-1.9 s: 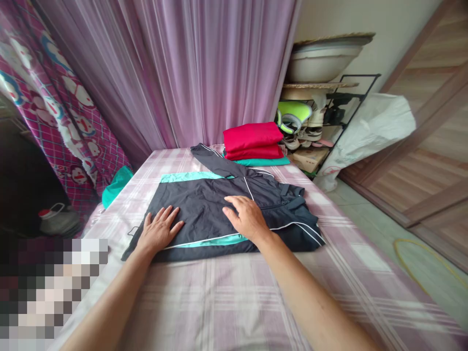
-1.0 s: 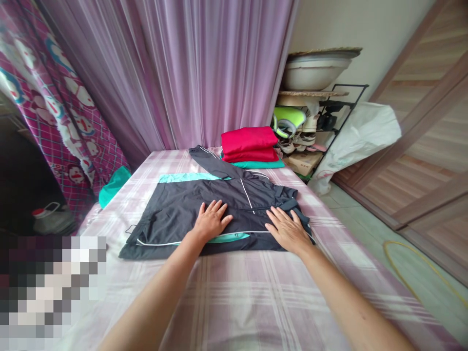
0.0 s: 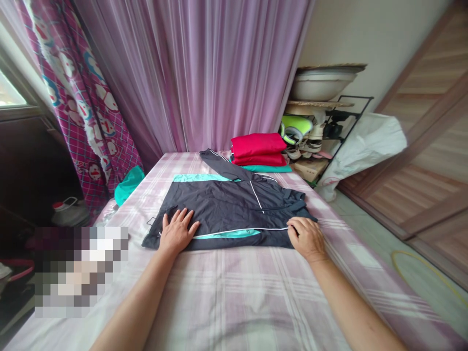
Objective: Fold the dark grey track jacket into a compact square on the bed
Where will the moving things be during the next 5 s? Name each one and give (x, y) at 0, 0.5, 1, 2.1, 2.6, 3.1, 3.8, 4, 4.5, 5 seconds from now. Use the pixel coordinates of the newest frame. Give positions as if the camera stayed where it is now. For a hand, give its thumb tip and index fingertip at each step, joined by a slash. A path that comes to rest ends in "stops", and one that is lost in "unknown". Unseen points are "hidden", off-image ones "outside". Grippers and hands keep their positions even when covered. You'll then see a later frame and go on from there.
left hand: (197, 222)/(193, 212) (190, 250)/(191, 231) (170, 242)/(185, 233) (212, 220)/(211, 208) stops
right hand: (291, 226)/(285, 224) (305, 246)/(290, 232) (309, 230)/(298, 230) (228, 221)/(225, 209) (228, 226)/(226, 215) stops

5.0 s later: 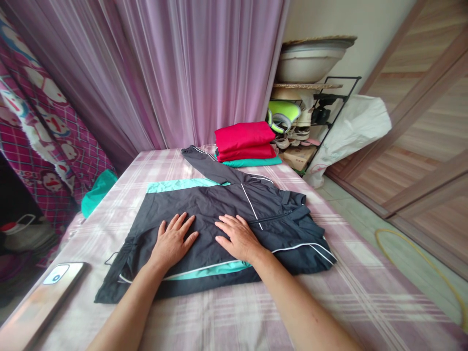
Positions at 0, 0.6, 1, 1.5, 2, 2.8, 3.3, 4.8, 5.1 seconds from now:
right hand: (216, 239)/(212, 227) (269, 182)/(271, 185) (269, 181)/(272, 180) (279, 189)/(287, 194) (283, 193)/(288, 196) (284, 196)/(291, 199) unknown

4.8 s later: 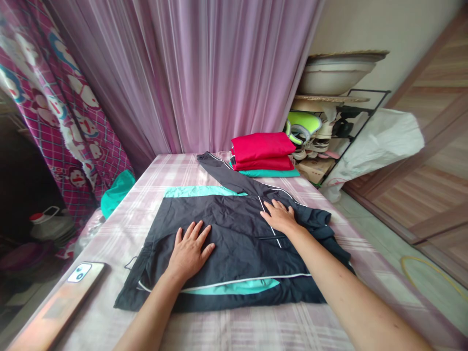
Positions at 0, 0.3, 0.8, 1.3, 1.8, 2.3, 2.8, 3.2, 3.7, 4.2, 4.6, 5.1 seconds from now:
dark grey track jacket: (232, 241) (232, 241) (233, 242) (234, 240) (236, 250) (233, 251) (232, 253) (232, 250) (232, 250) (234, 254) (230, 252) (234, 251)
left hand: (212, 244)/(210, 227) (211, 244)/(210, 227) (185, 192)/(188, 187) (174, 191)/(176, 191) (163, 230)/(170, 232) (210, 227)/(213, 215) (215, 219)/(218, 215) (259, 220)/(272, 218) (231, 232)/(231, 227) (172, 234)/(179, 232) (175, 214)/(178, 204) (191, 213)/(193, 204)
right hand: (261, 210)/(263, 201) (251, 210)/(251, 205) (270, 187)/(271, 184) (278, 190)/(276, 188) (300, 227)/(292, 227) (276, 203)/(274, 206) (285, 236)/(273, 236) (292, 252)/(276, 253) (290, 241)/(273, 236) (294, 237)/(288, 234) (290, 222)/(288, 222) (280, 218)/(270, 210)

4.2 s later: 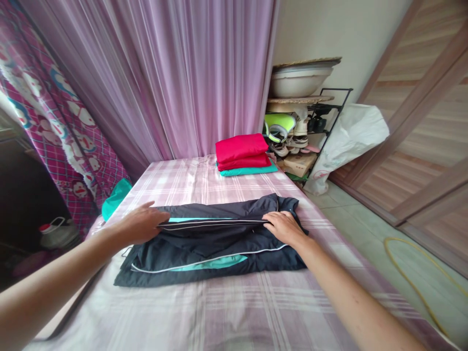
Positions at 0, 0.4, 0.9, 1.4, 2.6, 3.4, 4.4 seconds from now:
left hand: (158, 227)/(165, 225) (163, 212)/(167, 204) (178, 211)/(181, 203) (183, 217)/(179, 210) (180, 217)/(178, 208) (149, 219)/(154, 212) (216, 247)/(222, 246)
right hand: (266, 223)/(262, 222) (263, 211)/(263, 212) (252, 208)/(245, 203) (229, 212)/(232, 205) (236, 218)/(238, 209) (255, 210)/(255, 213) (263, 214)/(259, 211)

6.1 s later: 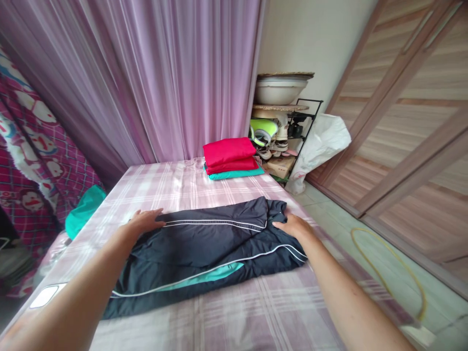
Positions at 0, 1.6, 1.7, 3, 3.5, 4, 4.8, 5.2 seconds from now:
dark grey track jacket: (205, 251) (200, 236) (199, 237) (196, 237) (194, 221) (197, 227) stops
left hand: (164, 222)/(164, 212) (175, 265)/(168, 263) (174, 262)/(161, 252) (153, 294)/(161, 283) (167, 227)/(164, 238) (171, 248)/(166, 252) (190, 245)/(191, 229) (177, 254)/(180, 236)

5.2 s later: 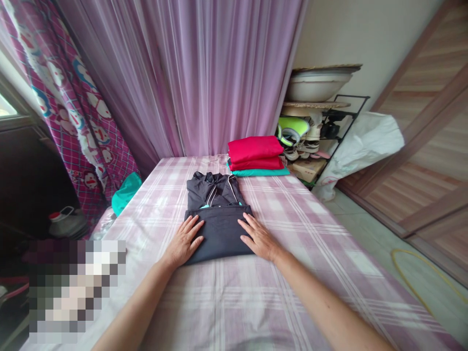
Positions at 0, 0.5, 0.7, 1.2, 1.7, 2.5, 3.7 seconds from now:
left hand: (201, 238)/(203, 223) (186, 257)/(192, 241) (181, 242)/(186, 236) (186, 193)/(180, 194) (192, 204)/(188, 194) (211, 207)/(206, 198) (188, 226)/(183, 218)
right hand: (240, 237)/(237, 221) (255, 243)/(247, 232) (258, 231)/(254, 230) (243, 184)/(245, 181) (243, 203)/(243, 195) (223, 203)/(224, 195) (257, 230)/(256, 229)

